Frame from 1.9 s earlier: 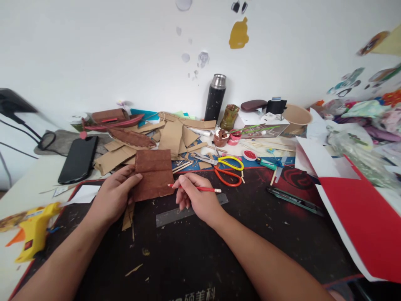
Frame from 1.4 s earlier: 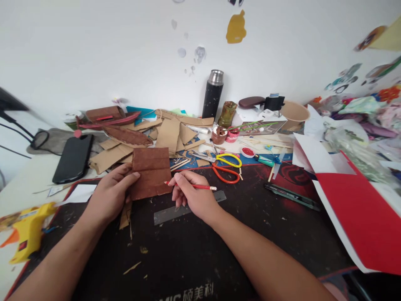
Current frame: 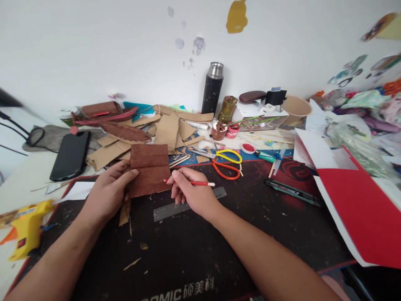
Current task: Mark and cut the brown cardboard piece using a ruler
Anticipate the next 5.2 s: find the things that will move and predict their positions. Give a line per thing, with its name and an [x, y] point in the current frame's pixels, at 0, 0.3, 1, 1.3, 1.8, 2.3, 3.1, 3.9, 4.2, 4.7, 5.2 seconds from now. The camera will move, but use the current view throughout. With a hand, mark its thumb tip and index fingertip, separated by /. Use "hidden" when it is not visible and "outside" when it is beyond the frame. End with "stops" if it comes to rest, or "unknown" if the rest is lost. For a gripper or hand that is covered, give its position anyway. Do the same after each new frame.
red pencil: [192, 183] [192, 183] [193, 182] [193, 183] [192, 184] [191, 184] [191, 185] [179, 190] [180, 190] [180, 191] [207, 174]
right hand: [169, 170]/[168, 183] [169, 169]/[167, 183] [170, 170]/[169, 184] [170, 170]/[168, 183] [170, 171]/[168, 184] [169, 173]/[168, 186] [167, 173]/[167, 188] [153, 181]/[150, 189] [154, 180]/[149, 188] [154, 181]/[151, 191] [191, 156]/[185, 169]

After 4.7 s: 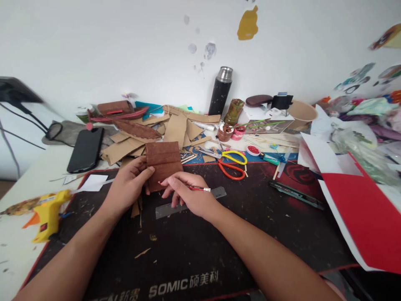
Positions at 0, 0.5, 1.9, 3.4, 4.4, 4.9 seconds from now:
brown cardboard piece: [164, 166] [163, 165] [162, 166] hidden [139, 156] [128, 153]
red pencil: [189, 187] [215, 172] [210, 176] [214, 174] [211, 199] [221, 186]
clear ruler: [188, 204] [188, 204] [188, 204] [188, 204] [198, 193] [213, 185]
right hand: [166, 176]/[161, 186] [200, 155]/[194, 167] [194, 161]/[188, 174] [198, 157]/[191, 169] [203, 195]/[203, 191] [217, 184]/[218, 182]

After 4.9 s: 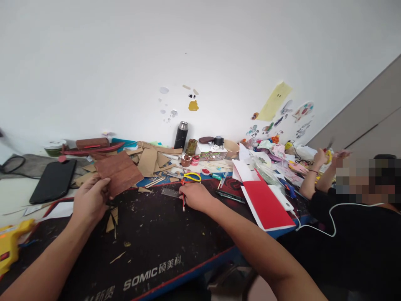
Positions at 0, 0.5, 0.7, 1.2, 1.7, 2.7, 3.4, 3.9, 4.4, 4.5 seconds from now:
brown cardboard piece: [119, 173] [130, 177] [134, 178] [142, 182] [139, 183] [155, 194] [155, 197] [160, 196] [163, 192] [163, 192]
red pencil: [184, 198] [185, 179] hidden hidden hidden hidden hidden hidden hidden hidden
clear ruler: [177, 195] [186, 186] stops
green and black utility knife: [231, 196] [231, 196] [231, 196] [231, 196] [227, 194] [184, 175] [183, 180] stops
right hand: [180, 196]/[181, 196] [188, 180]/[193, 178] [206, 183]/[210, 181] [234, 200]/[235, 196] [229, 203]/[233, 202] [180, 182]/[185, 185] [180, 189]/[183, 190] stops

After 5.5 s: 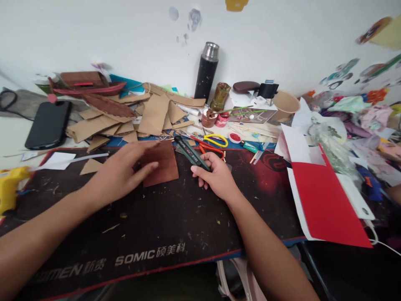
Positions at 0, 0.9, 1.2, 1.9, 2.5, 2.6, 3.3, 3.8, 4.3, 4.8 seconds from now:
clear ruler: [202, 158] [202, 158] [202, 158] [202, 158] [202, 158] [202, 158] [202, 158] [202, 155] [182, 164] [161, 174]
green and black utility knife: [193, 155] [183, 161] [177, 165] [180, 170] [186, 166] [185, 167] [216, 152] [215, 153] [215, 155] [195, 157]
left hand: [160, 163]/[162, 146] [166, 161]/[171, 156] [170, 162]/[174, 162] [172, 164]/[174, 164] [149, 183]/[157, 171] [146, 183]/[155, 173] [186, 156]/[192, 150] [186, 159]/[189, 162] unknown
right hand: [189, 167]/[199, 163] [188, 165]/[188, 168] [185, 169]/[187, 173] [182, 173]/[179, 177] [187, 166]/[185, 175] [185, 168]/[184, 176] [217, 148]/[208, 158] [216, 151]/[207, 159] [214, 151]/[206, 159] [194, 156]/[192, 165]

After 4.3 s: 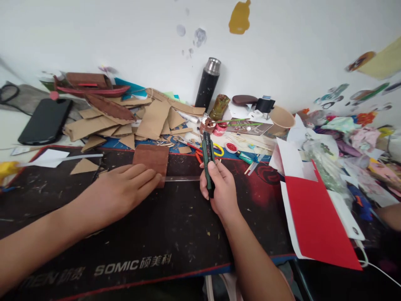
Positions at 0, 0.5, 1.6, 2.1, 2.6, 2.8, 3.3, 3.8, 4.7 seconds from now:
clear ruler: [176, 170] [154, 179] [148, 180] [149, 178] [150, 175] stops
green and black utility knife: [209, 164] [190, 164] [172, 151] [171, 150] [171, 150] [175, 147] [179, 147] [182, 145] [179, 145]
right hand: [209, 160]/[200, 167] [188, 163]/[186, 171] [170, 153]/[173, 162] [170, 154]/[173, 162] [169, 154]/[173, 163] [172, 151]/[176, 161] [175, 150]/[179, 161] [179, 147]/[181, 157] [176, 149]/[180, 161]

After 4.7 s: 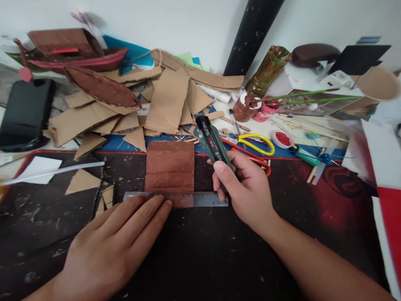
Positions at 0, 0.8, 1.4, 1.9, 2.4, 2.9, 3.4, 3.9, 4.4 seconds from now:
green and black utility knife: [215, 150] [214, 148] [211, 147] [212, 148] [209, 151] [206, 153] [203, 156] stops
left hand: [145, 228]/[167, 208] [147, 224]/[166, 205] [152, 216]/[167, 202] [150, 215]/[166, 201] [140, 233]/[168, 209] [136, 233]/[168, 206] [134, 227]/[166, 205] [138, 226]/[166, 203] [134, 234]/[167, 206]
right hand: [213, 160]/[217, 174] [211, 159]/[212, 168] [209, 158]/[209, 165] [210, 158]/[210, 167] [206, 163]/[208, 172] [203, 165]/[207, 174] [200, 167]/[200, 171] [197, 168]/[199, 172] [198, 169]/[200, 173]

